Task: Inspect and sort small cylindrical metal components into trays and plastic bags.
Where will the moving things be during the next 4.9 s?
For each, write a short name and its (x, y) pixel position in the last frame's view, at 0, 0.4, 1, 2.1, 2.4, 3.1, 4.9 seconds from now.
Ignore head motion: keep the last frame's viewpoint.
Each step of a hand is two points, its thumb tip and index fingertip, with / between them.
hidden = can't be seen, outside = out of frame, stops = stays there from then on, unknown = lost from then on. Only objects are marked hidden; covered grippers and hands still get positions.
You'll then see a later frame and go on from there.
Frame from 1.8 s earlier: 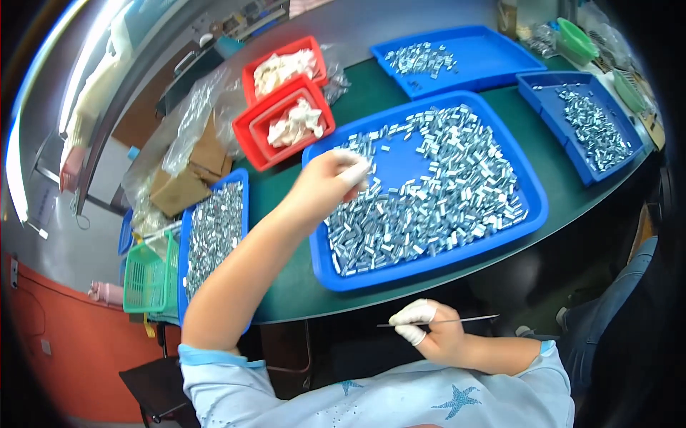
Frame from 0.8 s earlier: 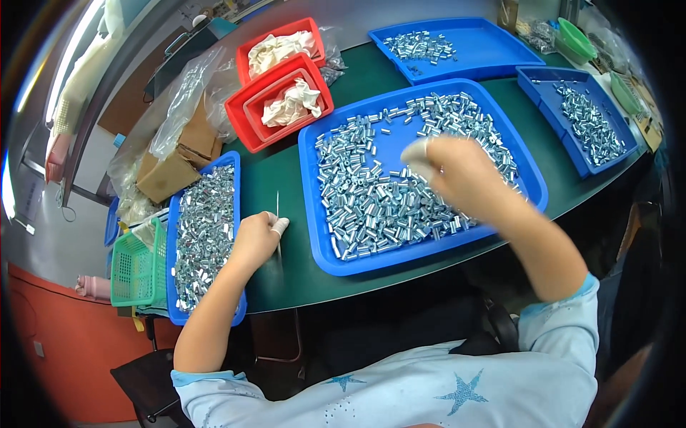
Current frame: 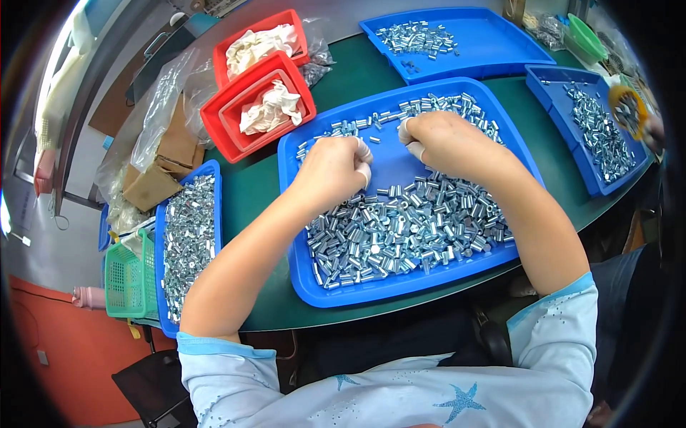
thin metal rod: hidden hidden (259, 235) (552, 119) (536, 151) hidden (539, 159)
left hand: (364, 169)/(362, 162) (375, 160)/(370, 153) (255, 244)/(249, 239) (380, 192)/(379, 164) (361, 217)/(360, 189) (369, 185)/(368, 173) (367, 156)/(366, 153)
right hand: (415, 147)/(413, 144) (422, 144)/(419, 138) (413, 155)/(410, 148) (551, 137)/(555, 151) (539, 159)/(546, 170) (498, 143)/(501, 146) (433, 146)/(427, 143)

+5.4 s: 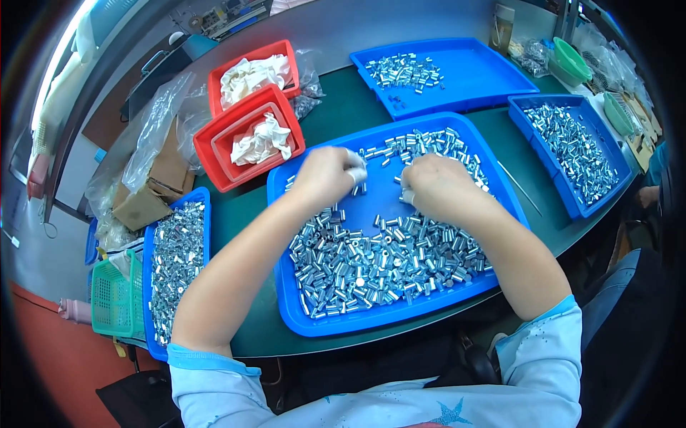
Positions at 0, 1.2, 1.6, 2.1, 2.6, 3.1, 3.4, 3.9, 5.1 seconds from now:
bunch of small metal cylinders: hidden hidden (334, 245) (373, 369) (381, 374) (385, 375) (390, 377) (388, 380) hidden
left hand: (366, 181)/(359, 177) (360, 192)/(356, 186) (342, 254)/(344, 248) (366, 372)/(366, 361) (377, 380)/(377, 369) (382, 382)/(383, 371) (386, 385)/(389, 373) (384, 385)/(384, 372) (380, 391)/(380, 379)
right hand: (414, 194)/(412, 192) (407, 187)/(405, 187) (381, 201)/(376, 192) (375, 373)/(371, 359) (382, 379)/(380, 367) (387, 381)/(387, 367) stops

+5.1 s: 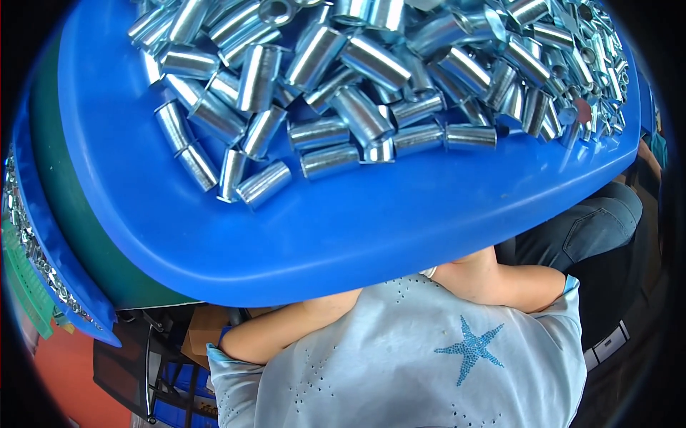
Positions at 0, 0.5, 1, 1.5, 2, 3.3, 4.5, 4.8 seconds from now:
left hand: (377, 266)/(373, 245) (380, 268)/(377, 249) (386, 269)/(384, 251) (388, 278)/(386, 256) (388, 288)/(385, 268) unknown
right hand: (404, 263)/(399, 240) (402, 265)/(398, 243) (401, 268)/(398, 246) (400, 280)/(399, 260) (402, 294)/(399, 274) unknown

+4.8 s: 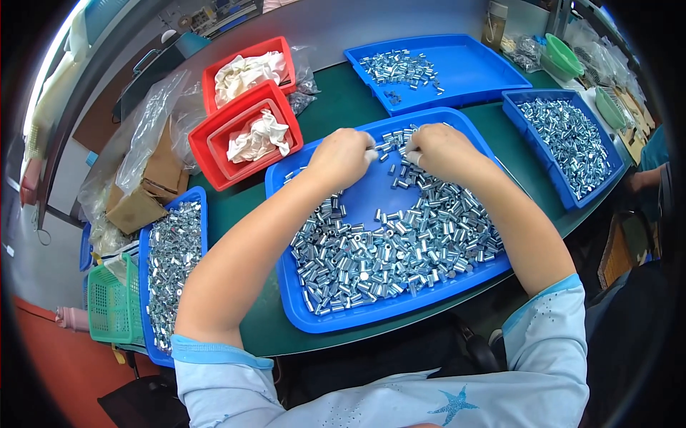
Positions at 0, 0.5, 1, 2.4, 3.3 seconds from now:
left hand: (371, 156)/(368, 155) (377, 163)/(376, 160) (367, 167)/(370, 164) (363, 170)/(361, 162) (350, 164)/(351, 157)
right hand: (413, 162)/(413, 159) (416, 182)/(413, 175) (418, 181)/(409, 177) (409, 174)/(403, 170) (389, 171)/(390, 169)

